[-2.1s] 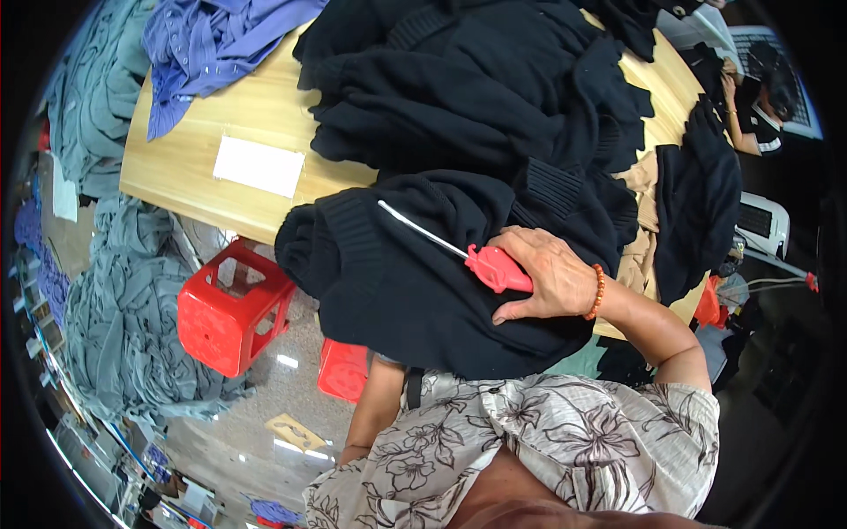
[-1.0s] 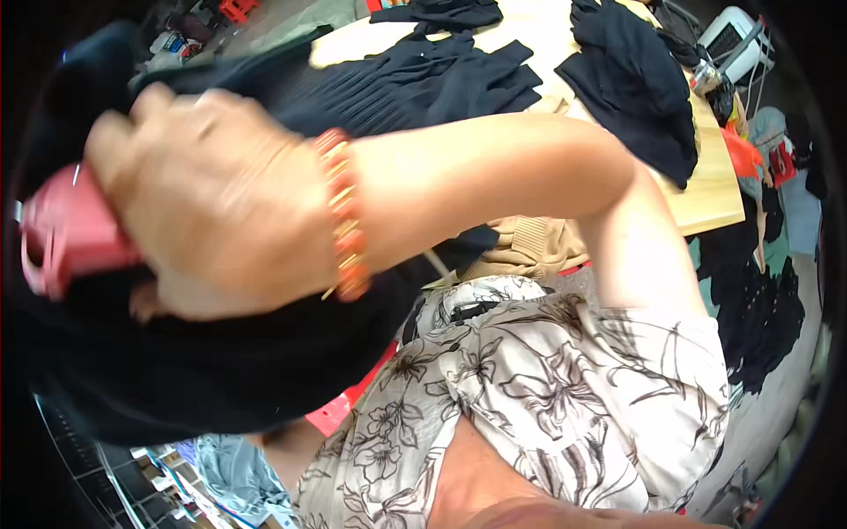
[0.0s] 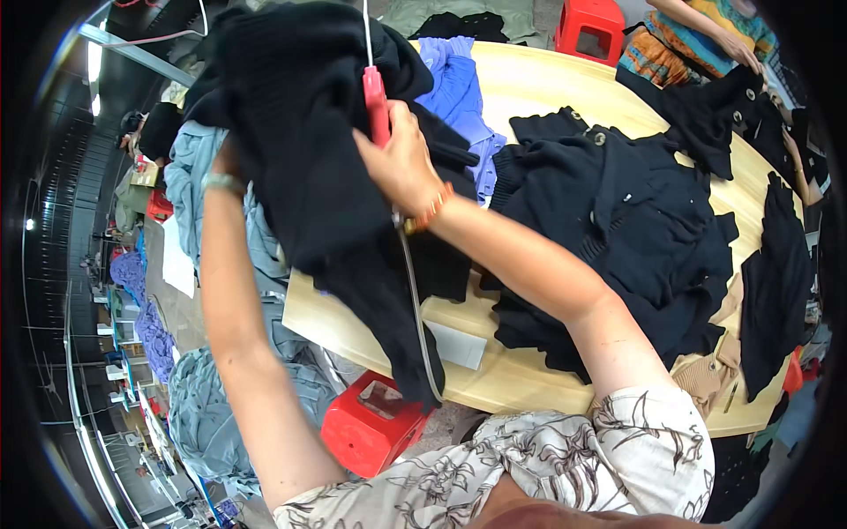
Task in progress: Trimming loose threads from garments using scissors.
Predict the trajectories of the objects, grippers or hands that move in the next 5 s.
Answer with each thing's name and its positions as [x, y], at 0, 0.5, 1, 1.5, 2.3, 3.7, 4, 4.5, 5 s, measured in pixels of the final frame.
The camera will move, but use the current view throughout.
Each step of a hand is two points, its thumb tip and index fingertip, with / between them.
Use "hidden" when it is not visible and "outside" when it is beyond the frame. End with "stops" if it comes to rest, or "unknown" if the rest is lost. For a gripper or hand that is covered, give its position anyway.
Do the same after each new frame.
red air blow gun with metal nozzle: [376, 103] [423, 100] [505, 167] [764, 293] [729, 300] [731, 357] [778, 296] [733, 323] [707, 334]
bundle of black sweaters: [324, 159] [376, 170] [349, 175] [385, 169] stops
black buttoned cardigan: [622, 271] [622, 271] [622, 271] [622, 271] [616, 352] [664, 383] [669, 368] [689, 338] [689, 338]
left hand: [250, 103]/[262, 102] [326, 146]/[311, 117] [267, 103]/[244, 95] [534, 288]/[556, 258] [543, 331]/[546, 293] [560, 437]/[572, 420] [552, 349]/[559, 333] [672, 320]/[691, 302] [681, 307]/[694, 272]
right hand: [366, 132]/[396, 108] [396, 111]/[405, 116] [484, 182]/[486, 206] [740, 290]/[737, 296] [712, 320]/[710, 312] [712, 382]/[723, 361] [759, 320]/[770, 304] [722, 333]/[732, 317] [700, 353]/[707, 340]

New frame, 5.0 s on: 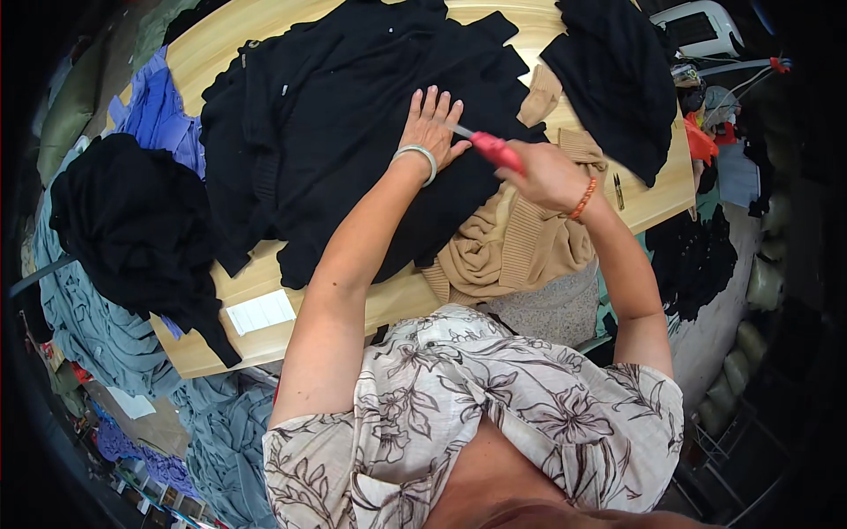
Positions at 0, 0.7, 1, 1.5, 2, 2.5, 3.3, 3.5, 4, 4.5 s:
red air blow gun with metal nozzle: [496, 151] [502, 151] [451, 211] [448, 117] [464, 220] [425, 128] [436, 212] [357, 290] [452, 85] [552, 162]
black buttoned cardigan: [397, 165] [397, 165] [397, 165] [380, 233] [393, 265] [393, 254] [397, 284] [450, 257] [400, 289] [426, 235]
left hand: [467, 142]/[458, 101] [456, 149]/[447, 111] [336, 196]/[322, 168] [341, 242]/[331, 240] [381, 351]/[377, 345] [293, 257]/[282, 265] [323, 285]/[313, 280] [365, 338]/[374, 318] [235, 380]/[223, 394] [377, 308]/[379, 290]
right hand: [500, 176]/[504, 157] [509, 169]/[518, 155] [466, 231]/[469, 210] [433, 151]/[453, 149] [473, 232]/[471, 220] [440, 164]/[447, 141] [449, 232]/[428, 220] [394, 311]/[386, 286] [474, 117]/[478, 109] [555, 186]/[566, 169]

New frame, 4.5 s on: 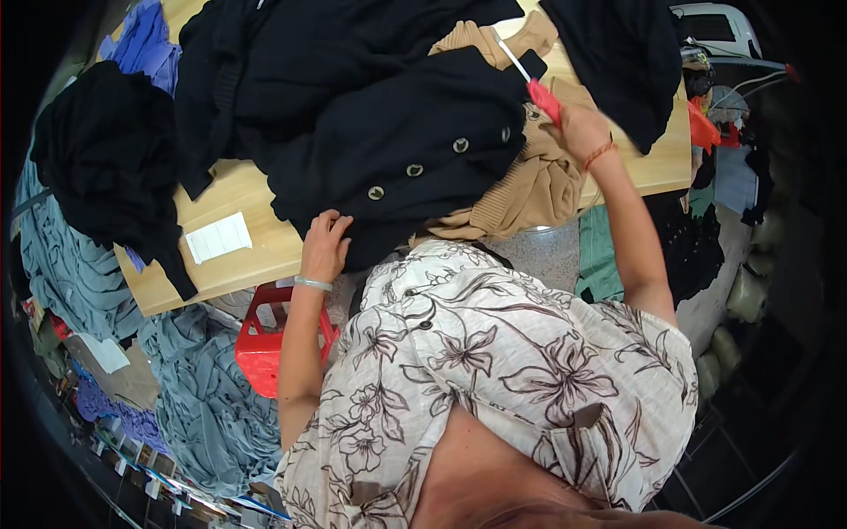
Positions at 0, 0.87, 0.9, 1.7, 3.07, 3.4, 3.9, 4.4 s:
red air blow gun with metal nozzle: [544, 99] [426, 221] [432, 218] [439, 231] [489, 234] [494, 227] [499, 212] [498, 212]
left hand: [341, 237]/[345, 217] [334, 222]/[325, 211] [338, 218]/[326, 203] [350, 195]/[349, 189] [419, 145]/[423, 139] [381, 140]/[381, 139] [417, 150]/[420, 130] [419, 148]/[421, 140]
right hand: [545, 124]/[559, 109] [445, 228]/[440, 213] [451, 226]/[445, 210] [464, 238]/[456, 224] [496, 246]/[496, 228] [501, 240]/[499, 225] [505, 225]/[505, 212] [503, 230]/[505, 218]

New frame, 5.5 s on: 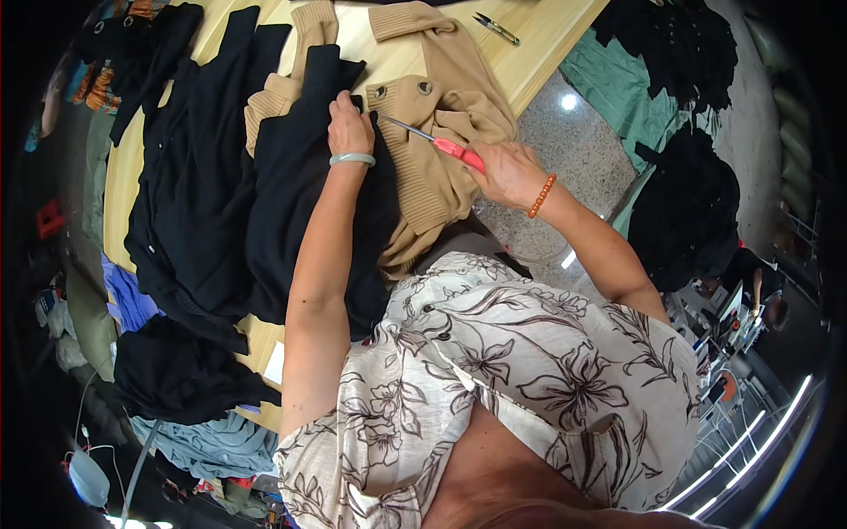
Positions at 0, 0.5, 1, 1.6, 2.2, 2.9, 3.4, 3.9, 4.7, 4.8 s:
red air blow gun with metal nozzle: [458, 153] [501, 142] [510, 110] [450, 133] [377, 166] [380, 79] hidden hidden [366, 151] [410, 81]
tan buttoned cardigan: [437, 145] [437, 145] [455, 145] [233, 243] [278, 220] [256, 238] [338, 8] [354, 22] [340, 175] [340, 182]
left hand: [362, 108]/[354, 101] [387, 118]/[369, 99] [459, 133]/[450, 123] [117, 348]/[105, 315] [326, 211]/[319, 177] [92, 346]/[63, 340] unknown
right hand: [470, 168]/[474, 155] [499, 155]/[511, 155] [491, 134]/[498, 135] [287, 51]/[279, 39] [383, 205]/[383, 187] [375, 138]/[376, 105] unknown

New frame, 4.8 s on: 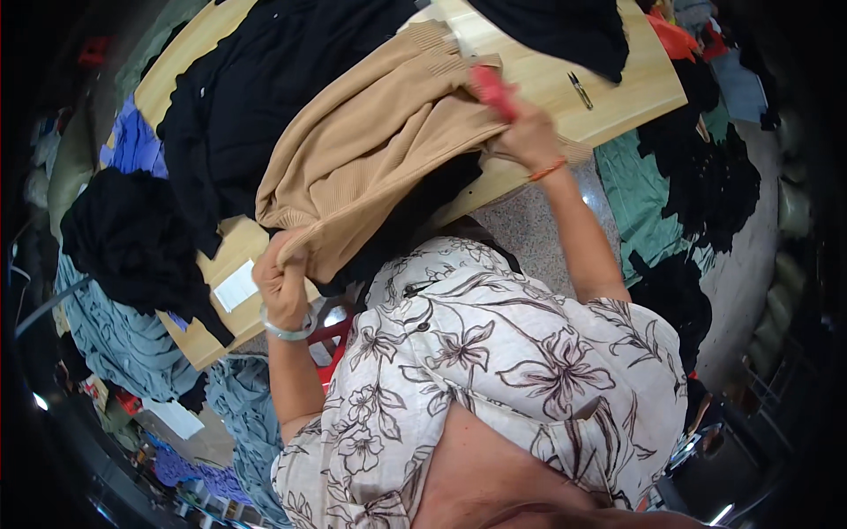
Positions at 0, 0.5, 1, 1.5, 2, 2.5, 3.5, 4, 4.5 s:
red air blow gun with metal nozzle: [494, 91] [451, 30] [504, 69] [474, 139] [388, 189] [411, 183] [392, 28] [418, 18] [368, 34]
tan buttoned cardigan: [384, 145] [390, 165] [389, 153] [389, 153] [389, 153] [388, 162] [399, 160] [404, 169] [384, 168]
left hand: [299, 244]/[307, 231] [277, 258]/[287, 252] [373, 187]/[364, 163] [443, 128]/[434, 93] [417, 167]/[403, 132] [319, 209]/[303, 197] [293, 197]/[287, 195] [397, 249]/[406, 237] [411, 220]/[397, 202]
right hand: [506, 119]/[495, 100] [465, 57]/[467, 45] [510, 82]/[513, 66] [489, 151]/[484, 135] [414, 193]/[406, 177] [434, 190]/[425, 177] [392, 51]/[408, 50] [418, 42]/[427, 38] [358, 80]/[394, 42]

